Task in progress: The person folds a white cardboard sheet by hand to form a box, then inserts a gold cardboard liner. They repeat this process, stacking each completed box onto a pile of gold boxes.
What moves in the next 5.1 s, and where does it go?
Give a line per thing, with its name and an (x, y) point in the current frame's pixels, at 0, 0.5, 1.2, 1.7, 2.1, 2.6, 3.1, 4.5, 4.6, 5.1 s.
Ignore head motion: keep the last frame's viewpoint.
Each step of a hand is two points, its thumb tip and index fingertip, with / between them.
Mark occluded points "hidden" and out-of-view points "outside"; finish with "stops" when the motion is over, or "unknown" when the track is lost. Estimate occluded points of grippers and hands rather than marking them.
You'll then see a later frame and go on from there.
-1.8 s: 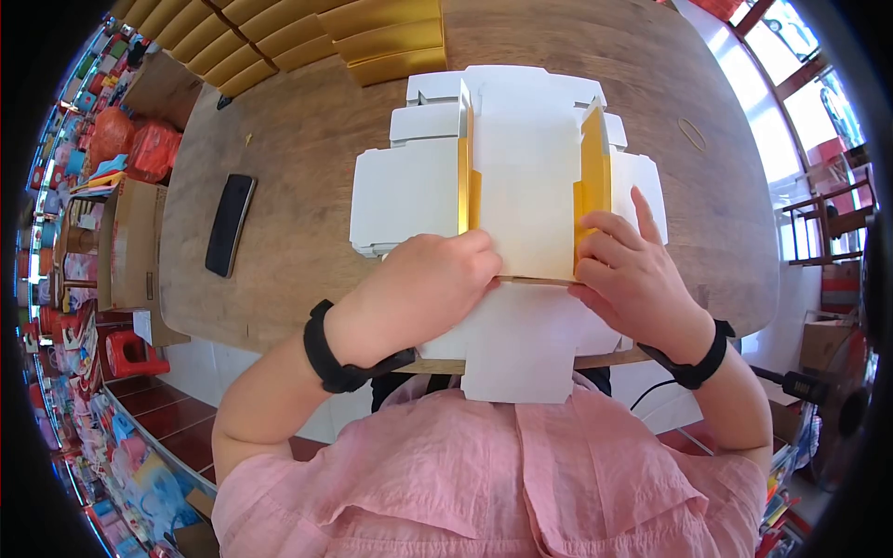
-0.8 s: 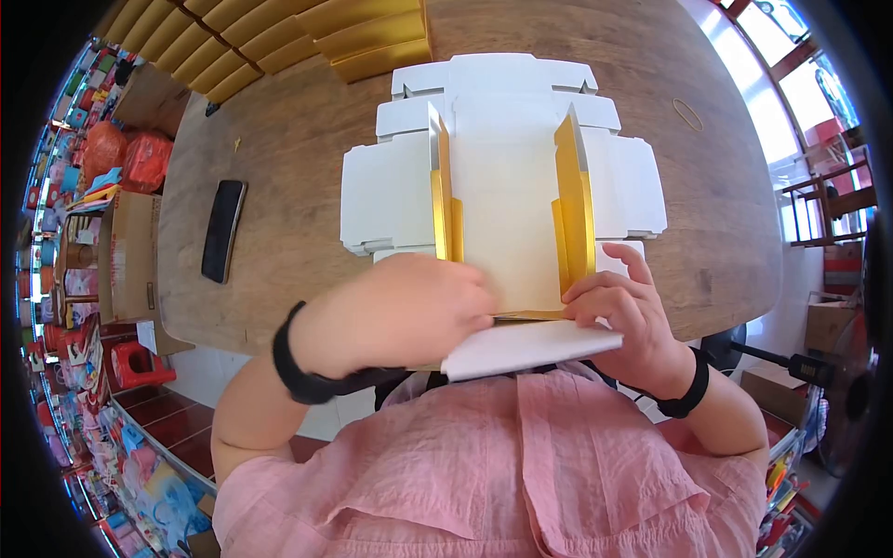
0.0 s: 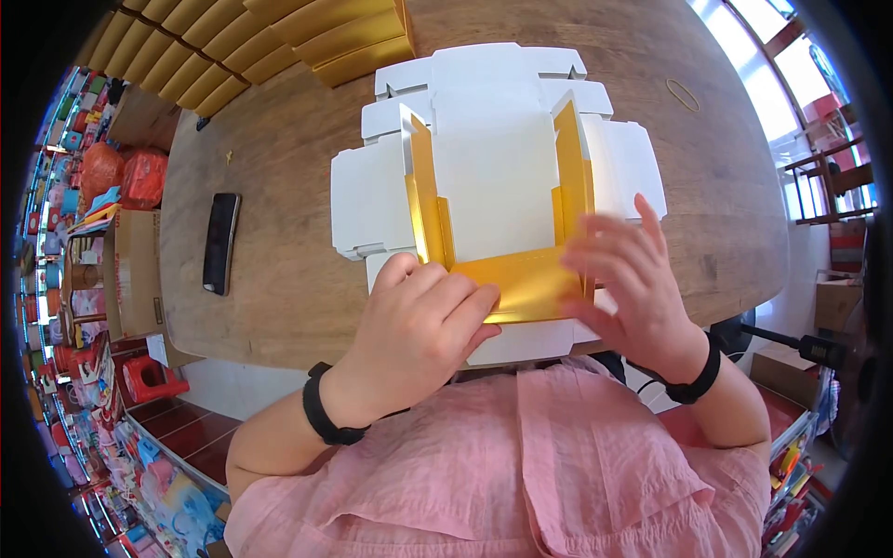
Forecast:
gold and white cardboard box: (501, 230) (502, 232) (502, 230) (526, 206) (516, 216) (516, 216) (520, 221) (525, 214) (525, 215) (517, 242)
left hand: (484, 331)/(489, 297) (498, 329)/(484, 302) (514, 337)/(470, 318) (401, 240)/(425, 198) (418, 291)/(463, 251) (452, 279)/(456, 268) (471, 267)/(470, 260) (471, 279)/(470, 279) (475, 278)/(470, 279) (478, 321)/(476, 310)
right hand: (567, 296)/(565, 256) (548, 304)/(569, 309) (560, 302)/(570, 312) (539, 338)/(523, 305) (621, 291)/(588, 266) (608, 278)/(601, 263) (572, 274)/(584, 271) (604, 295)/(597, 280) (599, 286)/(595, 274) (572, 306)/(577, 305)

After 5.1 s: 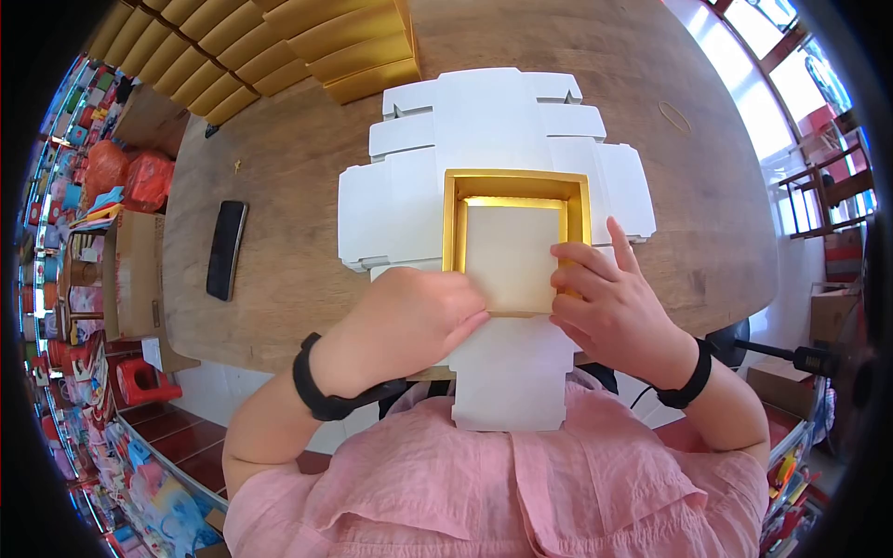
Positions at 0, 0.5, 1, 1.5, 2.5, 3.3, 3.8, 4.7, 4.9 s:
gold and white cardboard box: (493, 151) (493, 151) (493, 151) (493, 151) (493, 151) (493, 151) (493, 151) (497, 208) (495, 210)
left hand: (476, 329)/(475, 319) (477, 318)/(460, 320) (459, 343)/(498, 307) (494, 347)/(510, 296) (513, 334)/(481, 311) (498, 341)/(515, 305) unknown
right hand: (565, 317)/(569, 315) (571, 346)/(584, 343) (572, 320)/(580, 306) (568, 299)/(570, 232) (550, 317)/(571, 319) (640, 297)/(653, 242) (680, 287)/(687, 273) (668, 286)/(668, 278) (635, 309)/(636, 292)

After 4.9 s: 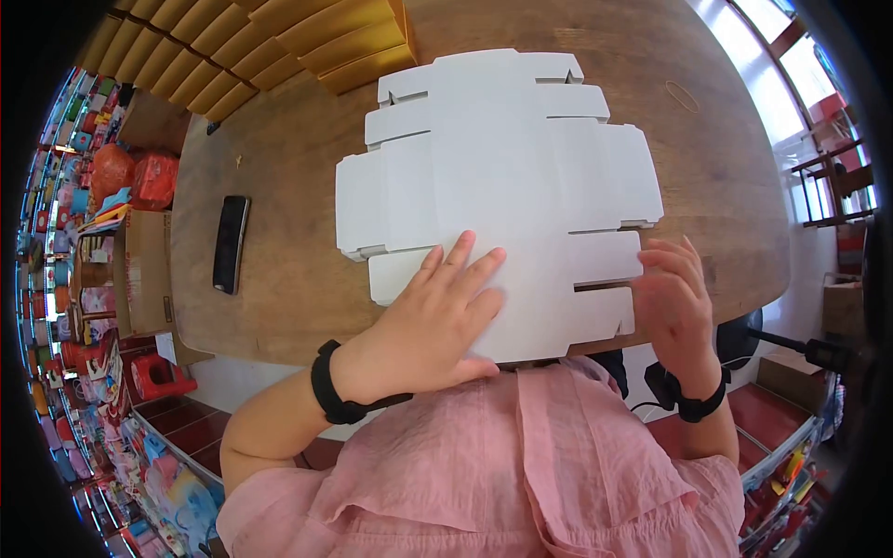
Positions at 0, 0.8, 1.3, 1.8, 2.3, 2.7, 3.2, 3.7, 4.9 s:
gold and white cardboard box: (495, 195) (490, 187) (493, 181) (493, 172) (493, 168) (493, 169) (491, 173) (490, 172) (565, 206)
left hand: (487, 368)/(484, 311) (463, 245)/(449, 241) (479, 289)/(484, 252) (472, 291)/(485, 261) (474, 291)/(487, 255) (475, 295)/(488, 257) (476, 297)/(487, 262) (481, 285)/(487, 257) (377, 154)/(400, 148)
right hand: (639, 298)/(640, 280) (552, 248)/(572, 239) (554, 257)/(566, 246) (555, 293)/(549, 280) (553, 288)/(554, 277) (553, 290)/(550, 273) (550, 290)/(547, 274) (551, 281)/(550, 271) (738, 185)/(699, 154)

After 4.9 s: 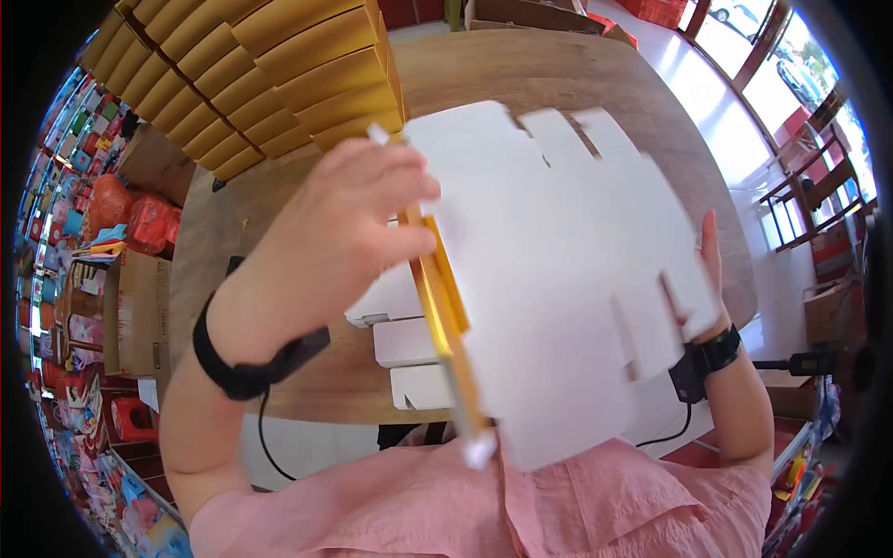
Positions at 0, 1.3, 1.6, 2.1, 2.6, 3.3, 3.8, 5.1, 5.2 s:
gold and white cardboard box: (537, 279) (482, 245) (481, 245) (486, 248) (484, 248) (513, 201) (479, 300) (476, 273) (476, 273)
left hand: (401, 241)/(419, 238) (464, 304)/(450, 310) (466, 307)/(460, 288) (471, 344)/(482, 320) (483, 337)/(491, 315) (494, 257)/(516, 234) (455, 380)/(488, 382) (452, 332)/(443, 329) (447, 331)/(440, 329)
right hand: (685, 238)/(650, 218) (538, 308)/(553, 296) (536, 312)/(547, 298) (544, 334)/(533, 317) (537, 319)/(535, 311) (547, 405)/(523, 401) (635, 283)/(626, 247) (536, 307)/(528, 309) (537, 306)/(533, 312)

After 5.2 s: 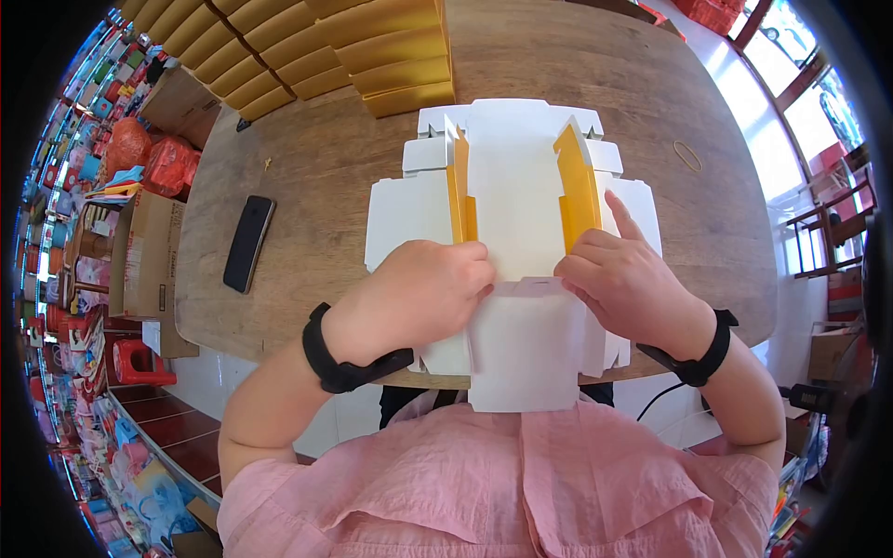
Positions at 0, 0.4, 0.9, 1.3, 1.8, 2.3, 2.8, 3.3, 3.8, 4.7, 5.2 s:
gold and white cardboard box: (518, 234) (518, 240) (522, 244) (523, 247) (524, 260) (520, 260) (521, 259) (519, 263) (548, 254) (543, 243) (550, 247)
left hand: (477, 292)/(471, 290) (474, 318)/(491, 293) (494, 314)/(496, 301) (491, 310)/(486, 306) (490, 329)/(475, 329) (471, 336)/(493, 297) (496, 344)/(504, 310) (503, 340)/(487, 317) (464, 298)/(487, 278) (462, 282)/(498, 265) (504, 286)/(503, 280)
right hand: (577, 279)/(573, 285) (570, 291)/(567, 298) (568, 315)/(578, 305) (580, 365)/(573, 358) (581, 351)/(577, 346) (567, 330)/(565, 280) (574, 310)/(579, 242) (551, 337)/(567, 335) (614, 275)/(613, 268) (609, 313)/(605, 297) (587, 294)/(592, 295)

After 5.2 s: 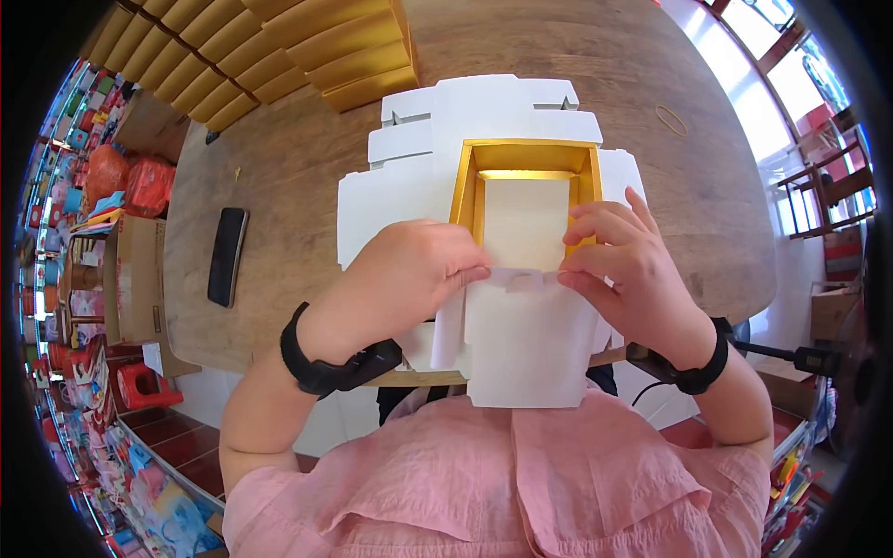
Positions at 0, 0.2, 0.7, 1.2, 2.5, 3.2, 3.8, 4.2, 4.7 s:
gold and white cardboard box: (526, 230) (523, 232) (521, 229) (515, 247) (514, 252) (510, 249) (511, 249) outside hidden
left hand: (480, 276)/(478, 270) (479, 289)/(483, 288) (468, 310)/(494, 275) (473, 310)/(467, 307) (491, 335)/(500, 284) (489, 331)/(478, 319) (508, 339)/(474, 316) (268, 177)/(272, 63) unknown
right hand: (571, 277)/(577, 278) (573, 284)/(571, 278) (575, 281)/(584, 279) (583, 352)/(578, 345) (578, 293)/(600, 230) (548, 328)/(559, 302) (540, 327)/(552, 314) (697, 270)/(704, 249) (668, 285)/(676, 267)

